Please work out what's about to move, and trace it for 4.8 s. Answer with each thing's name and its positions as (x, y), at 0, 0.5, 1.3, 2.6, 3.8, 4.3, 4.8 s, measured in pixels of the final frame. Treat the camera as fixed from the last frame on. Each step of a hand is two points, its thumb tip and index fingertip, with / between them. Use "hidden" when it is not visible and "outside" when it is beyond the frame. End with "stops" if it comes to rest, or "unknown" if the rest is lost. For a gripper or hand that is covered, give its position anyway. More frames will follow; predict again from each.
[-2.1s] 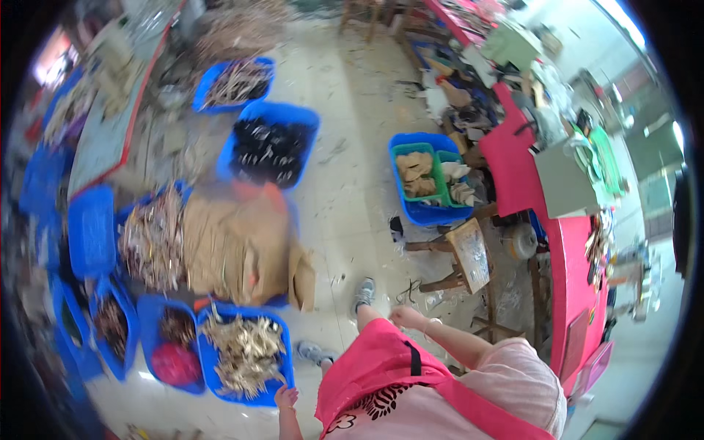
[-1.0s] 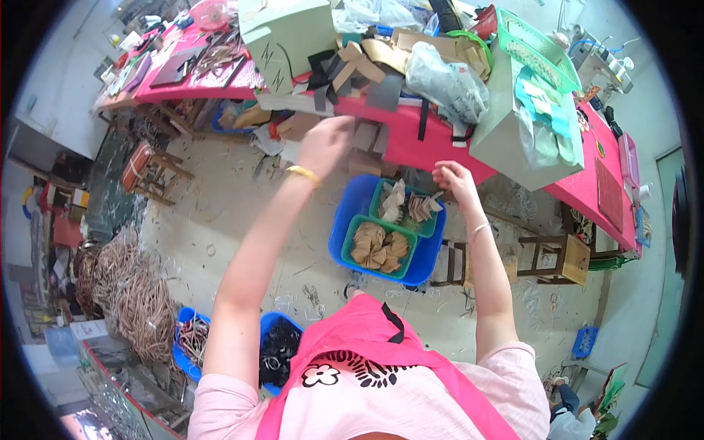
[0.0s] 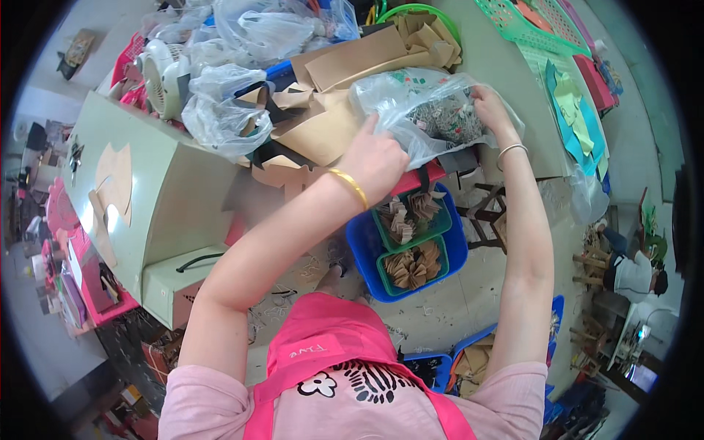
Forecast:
translucent carrier bag with green and red print: (424, 108) (428, 115) (429, 114) (379, 71) (409, 88) (420, 82) (494, 41)
left hand: (383, 167)/(389, 169) (366, 165)/(388, 158) (374, 141)/(392, 138) (345, 134)/(361, 121) (361, 152)/(388, 123) (393, 92)/(408, 71) outside
right hand: (477, 99)/(469, 85) (458, 117)/(461, 96) (464, 122)/(466, 116) outside outside (471, 150)/(480, 115) (567, 55)/(562, 38)

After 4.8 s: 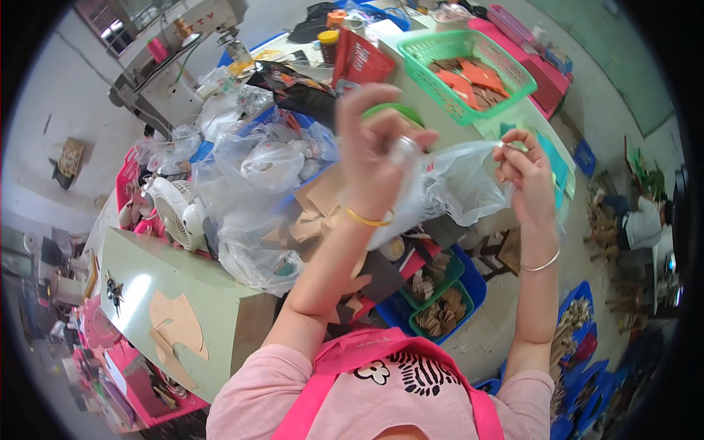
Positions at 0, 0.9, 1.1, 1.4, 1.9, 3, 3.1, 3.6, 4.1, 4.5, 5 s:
translucent carrier bag with green and red print: (449, 185) (487, 418) (513, 414) (542, 388) (591, 320) (561, 66) (555, 66) (552, 74) stops
pink plastic basket: (513, 26) (513, 26) (513, 26) (513, 26) (513, 26) (513, 26) (513, 26) (513, 26) (496, 29) (512, 48) (518, 37)
stack of patterned fabric pieces: hidden hidden hidden hidden hidden hidden hidden hidden hidden (514, 5) (482, 19)
left hand: (414, 138)/(386, 87) (507, 430)/(531, 397) (529, 416)/(554, 396) (572, 375)/(580, 349) (619, 292)/(622, 269) (577, 40)/(576, 31) (570, 49)/(570, 40) (571, 58)/(564, 49) (502, 41)/(492, 39) (522, 63)/(512, 57) (480, 14)/(474, 19)
right hand: (507, 150)/(502, 133) outside/(548, 425) outside/(548, 426) (563, 423)/(564, 415) (620, 336)/(619, 331) (618, 166)/(616, 164) (614, 157)/(612, 155) (589, 95)/(586, 93) (570, 55)/(568, 55) (541, 25)/(540, 27) (473, 12)/(470, 9)

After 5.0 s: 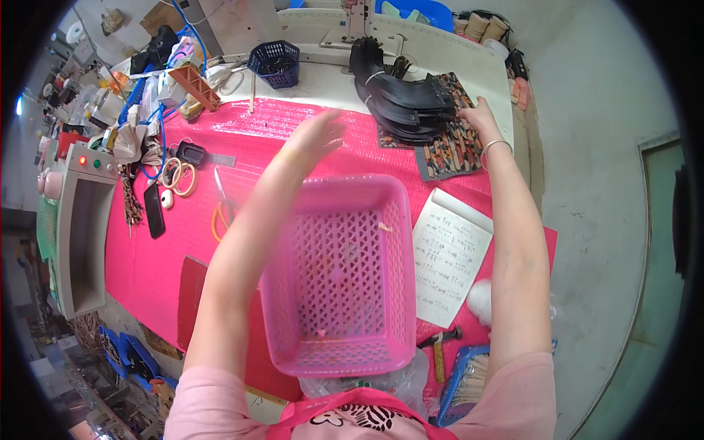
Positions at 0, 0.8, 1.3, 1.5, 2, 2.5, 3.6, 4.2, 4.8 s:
pink plastic basket: (339, 275) (339, 275) (339, 275) (339, 275) (339, 275) (339, 275) (343, 272) (339, 290) (433, 121)
stack of black curved leather pieces: (403, 99) (380, 87) (390, 114) (386, 117) (379, 109) (332, 285) (337, 333) (332, 356) (427, 167)
stack of patterned fabric pieces: (449, 137) (448, 137) (470, 133) (465, 136) (466, 137) (484, 129) (348, 258) (345, 268) (434, 120)
left hand: (335, 111)/(338, 115) (330, 39)/(340, 44) (393, 85)/(389, 84) (393, 90)/(370, 75) (377, 71)/(364, 70) (291, 243)/(295, 220) (287, 305)/(269, 285) (268, 320)/(251, 297) (281, 310)/(280, 290)
right hand: (456, 109)/(473, 101) (461, 129)/(465, 127) (491, 127)/(492, 119) (487, 131)/(490, 125) (483, 138)/(483, 131) (509, 128)/(508, 111) (407, 263)/(424, 249) (414, 270)/(418, 255) (468, 147)/(474, 147)

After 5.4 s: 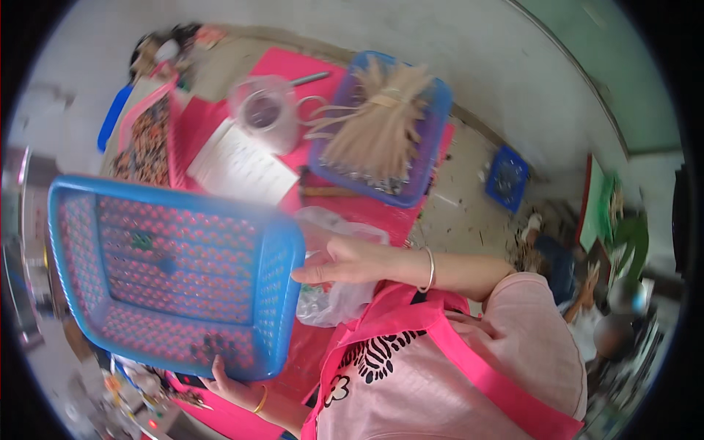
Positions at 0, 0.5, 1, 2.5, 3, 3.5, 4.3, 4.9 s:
light blue plastic basket: (174, 275) (428, 118) (480, 174) (464, 162) (468, 161) (466, 164) (466, 166) (473, 164)
bundle of clear silver-studded straps: (506, 178) (506, 178) (506, 178) (501, 180) (500, 180) (500, 176) (498, 178) (520, 216)
left hand: (219, 356)/(193, 342) (464, 224)/(451, 185) (477, 191)/(470, 177) (453, 168)/(444, 159) (456, 165)/(449, 157) (458, 167)/(451, 160) (458, 169)/(451, 163) (473, 170)/(465, 161)
right hand: (298, 281)/(280, 226) (508, 228)/(495, 218) (512, 220)/(505, 225) (498, 183)/(509, 181) (499, 180)/(508, 180) (494, 178)/(507, 175) (492, 183)/(503, 179) (526, 230)/(526, 229)

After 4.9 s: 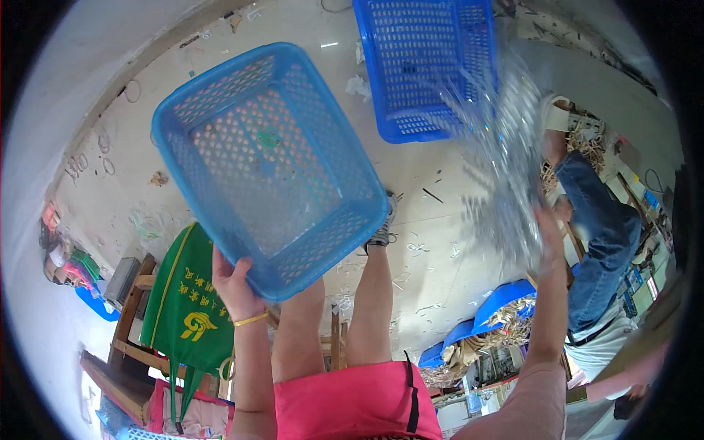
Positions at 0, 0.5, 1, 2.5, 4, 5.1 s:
translucent carrier bag with green and red print: hidden hidden outside outside outside (204, 418)
light blue plastic basket: (269, 170) (451, 53) (451, 53) (451, 53) hidden hidden
bundle of clear silver-studded straps: (504, 165) (510, 318) (469, 389) (260, 437) (262, 429) (262, 429)
wooden-handled hammer: hidden hidden hidden outside (178, 410) (171, 421)
white handwritten notepad: hidden hidden hidden outside (160, 411) (164, 416)
left hand: (248, 258)/(226, 232) (358, 143)/(330, 123) outside/(374, 425) outside (189, 411)/(181, 407) (214, 426)/(214, 421)
right hand: (521, 208)/(527, 180) (502, 339)/(515, 310) (472, 413)/(482, 374) outside (186, 409)/(169, 410) (186, 412)/(185, 407)

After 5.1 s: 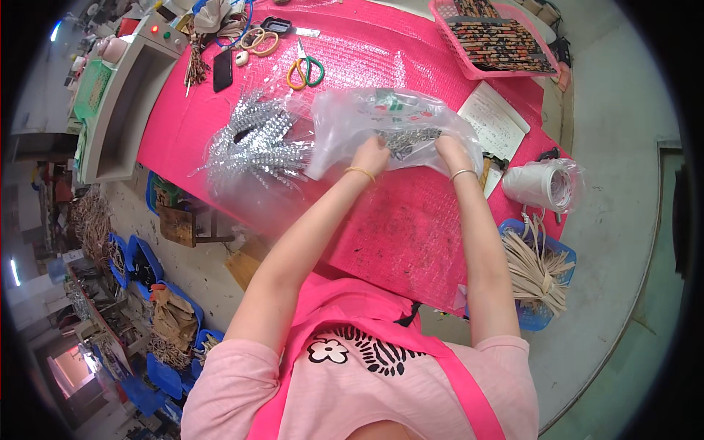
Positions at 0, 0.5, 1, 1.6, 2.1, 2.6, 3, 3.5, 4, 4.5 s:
translucent carrier bag with green and red print: (396, 130) (390, 114) (383, 91) (384, 100) (383, 105) (394, 93) (387, 87) stops
handful of small metal buckles: hidden hidden hidden hidden hidden (406, 121) (368, 162) (337, 198) (306, 184) (299, 182)
left hand: (386, 152)/(382, 146) (367, 121)/(381, 108) (379, 120)/(379, 113) (380, 125)/(385, 117) (378, 101)/(383, 94) (408, 90)/(410, 73) (292, 130)/(307, 108) (257, 163)/(247, 115) (245, 149)/(239, 121) (229, 162)/(229, 141)
right hand: (436, 136)/(435, 136) (429, 119)/(424, 116) (402, 132)/(401, 115) (387, 133)/(389, 128) (373, 124)/(380, 117) (414, 111)/(413, 112) (379, 146)/(376, 144) (334, 186)/(334, 183) (309, 197)/(316, 176) (240, 163)/(254, 164)

